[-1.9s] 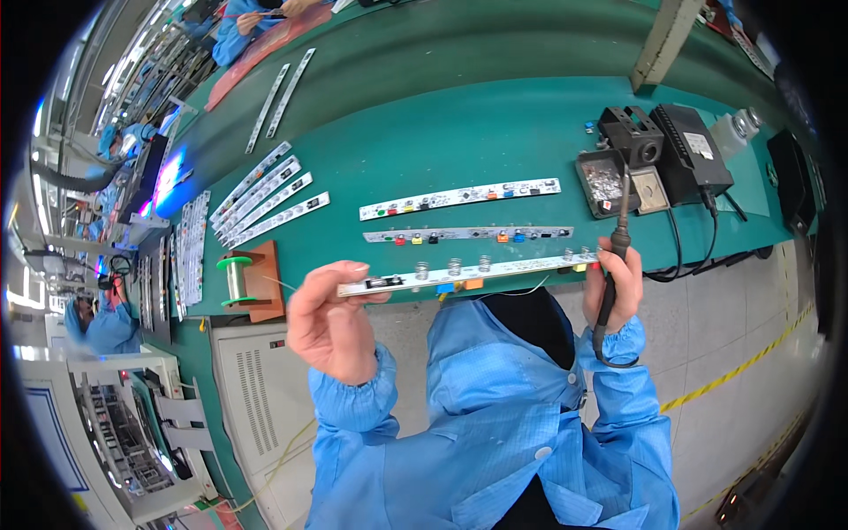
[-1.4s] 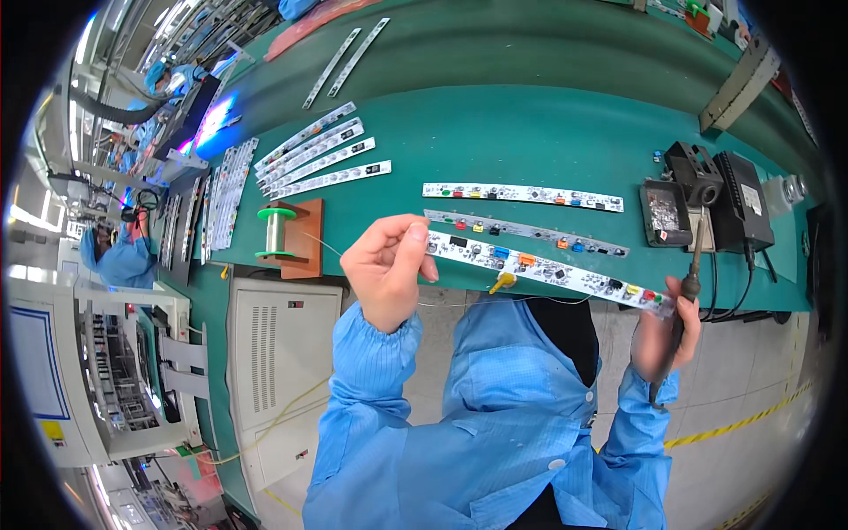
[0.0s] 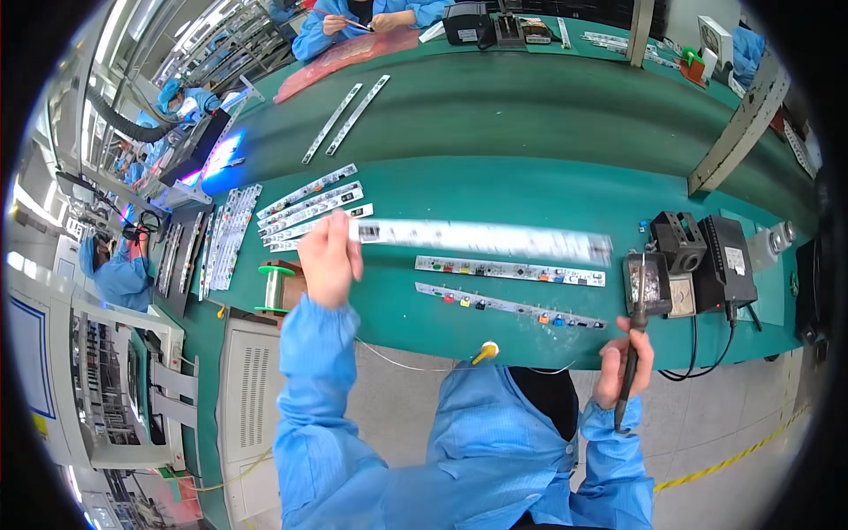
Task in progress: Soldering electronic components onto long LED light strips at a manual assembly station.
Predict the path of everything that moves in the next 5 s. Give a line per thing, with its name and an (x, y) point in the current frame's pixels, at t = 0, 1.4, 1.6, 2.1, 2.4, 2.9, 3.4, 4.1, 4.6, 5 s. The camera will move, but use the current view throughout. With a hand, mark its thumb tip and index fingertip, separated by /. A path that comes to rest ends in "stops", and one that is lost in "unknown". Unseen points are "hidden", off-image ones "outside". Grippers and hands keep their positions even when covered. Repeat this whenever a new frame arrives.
white LED circuit strip: (480, 240) (442, 134) stops
black soldering iron: (635, 338) (623, 334) (614, 332) (611, 336) (622, 359) (663, 350) (640, 347) (635, 344) (635, 345) (664, 357)
thin solder wire: (424, 370) (424, 370) (424, 370) (424, 370) (396, 373) (448, 372) (441, 373) stops
left hand: (337, 209)/(357, 229) (422, 294)/(416, 289) (423, 294)/(417, 290) (550, 377)/(557, 364) (571, 399)/(570, 394) (562, 383)/(563, 379) (558, 357)/(549, 361) stops
right hand: (613, 351)/(634, 329) (603, 328)/(619, 307) (600, 327)/(612, 304) (597, 323)/(612, 304) (604, 380)/(621, 352) (649, 370)/(668, 341) (643, 353)/(639, 341) (639, 341)/(637, 333) (637, 345)/(636, 337) (668, 368)/(672, 350)

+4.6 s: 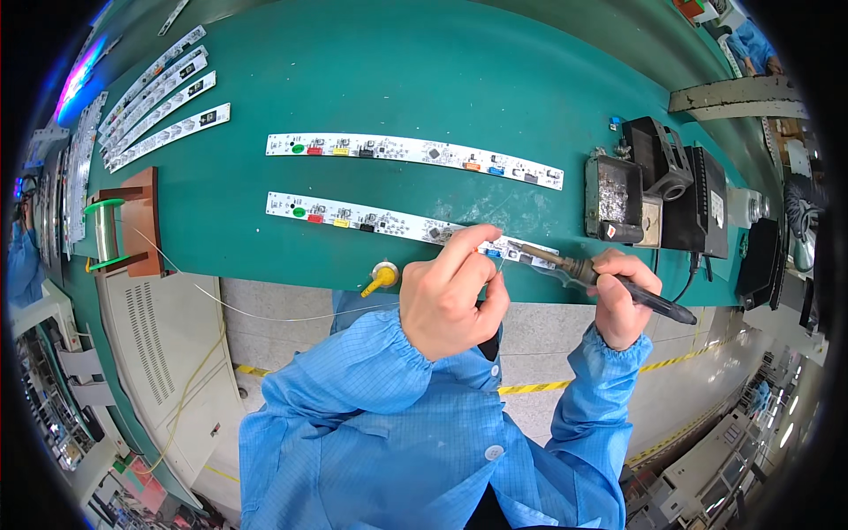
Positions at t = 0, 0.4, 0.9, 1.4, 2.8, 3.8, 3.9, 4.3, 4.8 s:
black soldering iron: (596, 278) (629, 301) (624, 295) (588, 328) (630, 306) (588, 261) stops
thin solder wire: (315, 317) (313, 314) (293, 320) (299, 315) (300, 323) (313, 302) stops
left hand: (491, 274)/(482, 282) (487, 279)/(479, 286) (476, 315)/(472, 306) (487, 280)/(483, 284) (488, 276)/(482, 278) (396, 279)/(401, 259) (301, 242)/(292, 220) (252, 209)/(251, 206) (232, 233)/(230, 209)
right hand: (600, 279)/(598, 267) (634, 316)/(640, 293) (611, 309)/(630, 283) (593, 354)/(603, 323) (604, 322)/(630, 292) (563, 261)/(593, 235) (560, 265)/(589, 234) (557, 267)/(586, 247) (558, 262)/(592, 249)

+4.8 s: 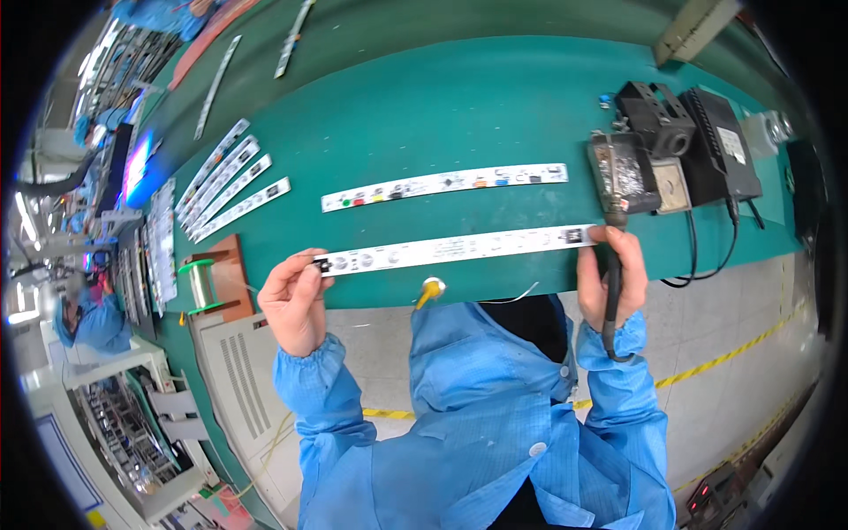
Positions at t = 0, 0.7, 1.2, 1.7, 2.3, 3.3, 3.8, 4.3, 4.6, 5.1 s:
white LED circuit strip: (454, 248) (466, 253) (449, 252) (456, 242) (446, 236) outside stops
white LED circuit strip: (444, 182) (444, 182) (444, 182) (444, 182) (444, 182) (444, 182) (454, 228) (468, 228) stops
black soldering iron: (615, 245) (629, 232) (617, 249) (610, 235) (605, 232) (621, 233) (620, 241) (644, 254) stops
left hand: (309, 271)/(305, 253) (338, 307)/(325, 284) (321, 294)/(308, 273) (318, 266)/(312, 243) (309, 259)/(303, 236) (413, 123)/(408, 102) (447, 245)/(462, 220) (578, 127)/(582, 119) (590, 138)/(594, 134) (587, 139)/(595, 133)
right hand: (590, 250)/(610, 227) (603, 239)/(629, 211) (585, 247)/(612, 217) (584, 252)/(608, 232) (580, 248)/(606, 228) (591, 252)/(618, 222) (589, 256)/(620, 227) (601, 270)/(652, 248) (600, 277)/(656, 255) (601, 277)/(654, 255)

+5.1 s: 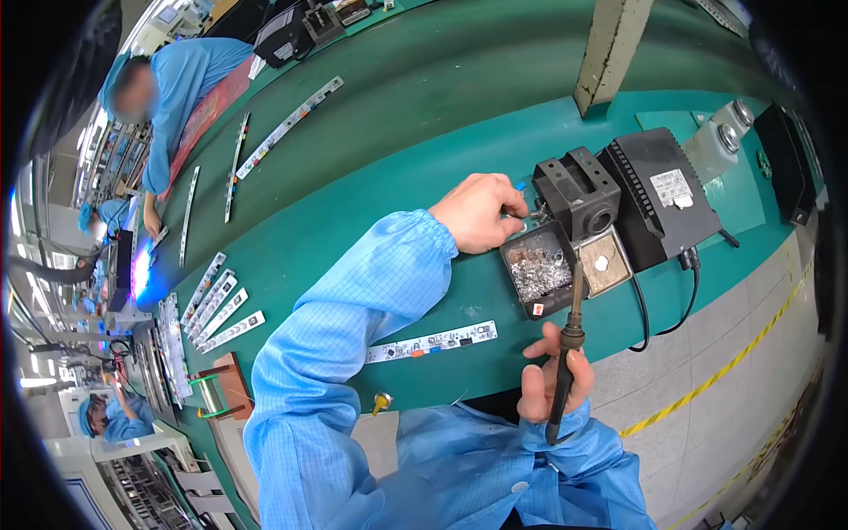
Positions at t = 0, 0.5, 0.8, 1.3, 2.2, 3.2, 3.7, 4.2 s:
white LED circuit strip: (401, 350) (401, 350) (401, 350) (389, 350) (407, 360) (456, 364) (411, 365) (387, 345)
black soldering iron: (570, 351) (576, 342) (569, 345) (499, 328) (513, 351) (519, 367) (520, 360) (503, 329)
small metal spring: (527, 217) (534, 215) (508, 184) (411, 309) (432, 347) hidden hidden hidden
left hand: (511, 230)/(522, 217) (524, 224)/(532, 206) (509, 190)/(507, 178) (407, 304)/(413, 296) (429, 342)/(443, 335) (440, 363)/(456, 359) (445, 372)/(454, 362) (442, 346)/(438, 337)
right hand: (529, 373)/(573, 351) (537, 364)/(582, 341) (532, 365)/(574, 340) (493, 344)/(491, 321) (501, 353)/(498, 354) (493, 383)/(497, 378) (499, 371)/(498, 367) (494, 338)/(487, 323)

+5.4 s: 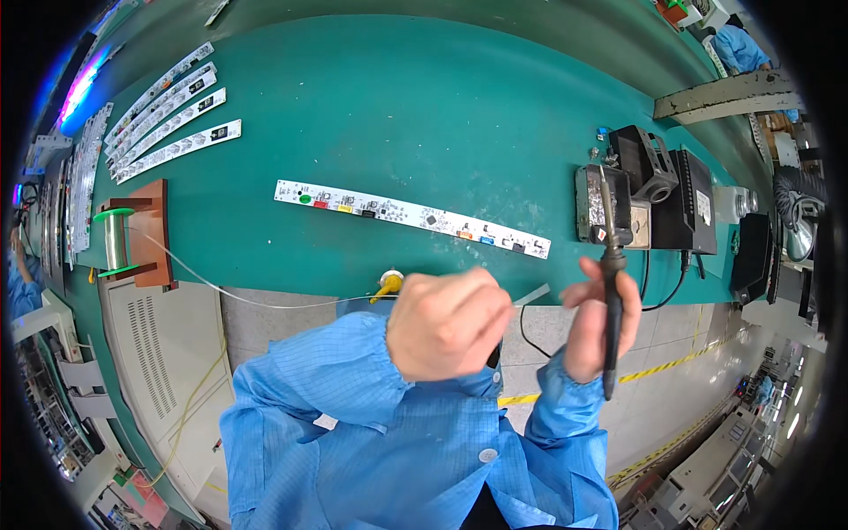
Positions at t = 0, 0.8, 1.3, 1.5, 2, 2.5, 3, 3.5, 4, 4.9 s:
black soldering iron: (612, 278) (587, 264) (587, 264) (587, 264) (586, 265) (586, 267) (588, 267) (601, 292) (558, 256) (561, 263)
thin solder wire: (331, 302) (303, 324) (303, 323) (303, 323) (304, 323) (303, 323) (305, 322) (323, 313) (328, 292) (328, 292)
left hand: (498, 312)/(500, 308) (482, 258)/(473, 264) (485, 256)/(477, 261) (486, 256)/(478, 260) (486, 254)/(477, 260) (485, 254)/(476, 260) (487, 255)/(479, 260) (484, 268)/(482, 264) (271, 196)/(270, 166) (261, 190)/(261, 184)
right hand: (591, 308)/(618, 268) (600, 256)/(583, 250) (600, 254)/(584, 249) (599, 256)/(585, 251) (596, 262)/(584, 254) (594, 264)/(582, 255) (597, 262)/(585, 256) (592, 305)/(607, 279) (546, 258)/(564, 235) (541, 262)/(561, 252)

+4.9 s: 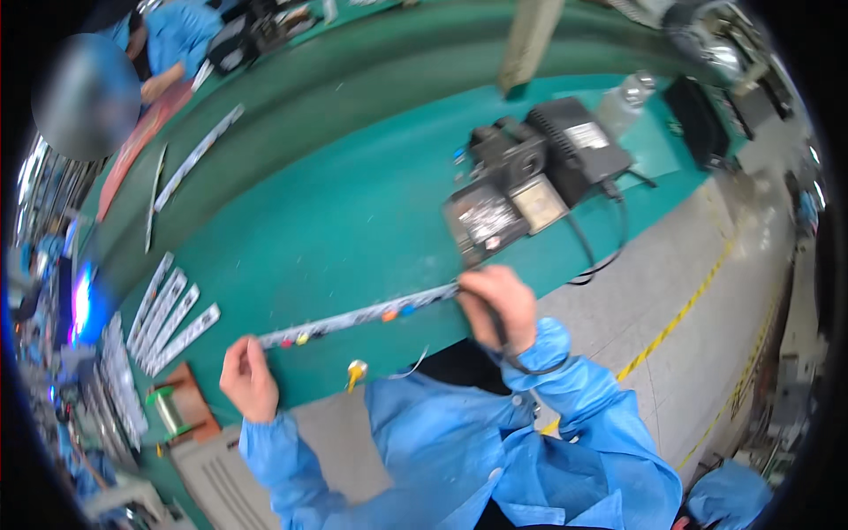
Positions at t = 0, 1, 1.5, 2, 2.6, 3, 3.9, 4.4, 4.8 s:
white LED circuit strip: (360, 317) (374, 314) (399, 303) (380, 297) (347, 284) (291, 110) stops
black soldering iron: (480, 285) (496, 279) (492, 275) (502, 288) (517, 256) (518, 258) (520, 251) (517, 246) (516, 264)
left hand: (253, 343)/(252, 339) (261, 338)/(258, 333) (429, 296)/(439, 285) (353, 328)/(349, 299) (289, 330)/(282, 320) (241, 185)/(218, 162) (177, 330)/(175, 315) (187, 346)/(185, 329) (200, 327)/(198, 317)
right hand: (467, 293)/(468, 279) (483, 291)/(483, 274) (478, 288)/(482, 271) (489, 290)/(491, 271) (496, 282)/(511, 251) (499, 282)/(513, 249) (499, 269)/(512, 237) (497, 264)/(510, 232) (501, 273)/(515, 243)

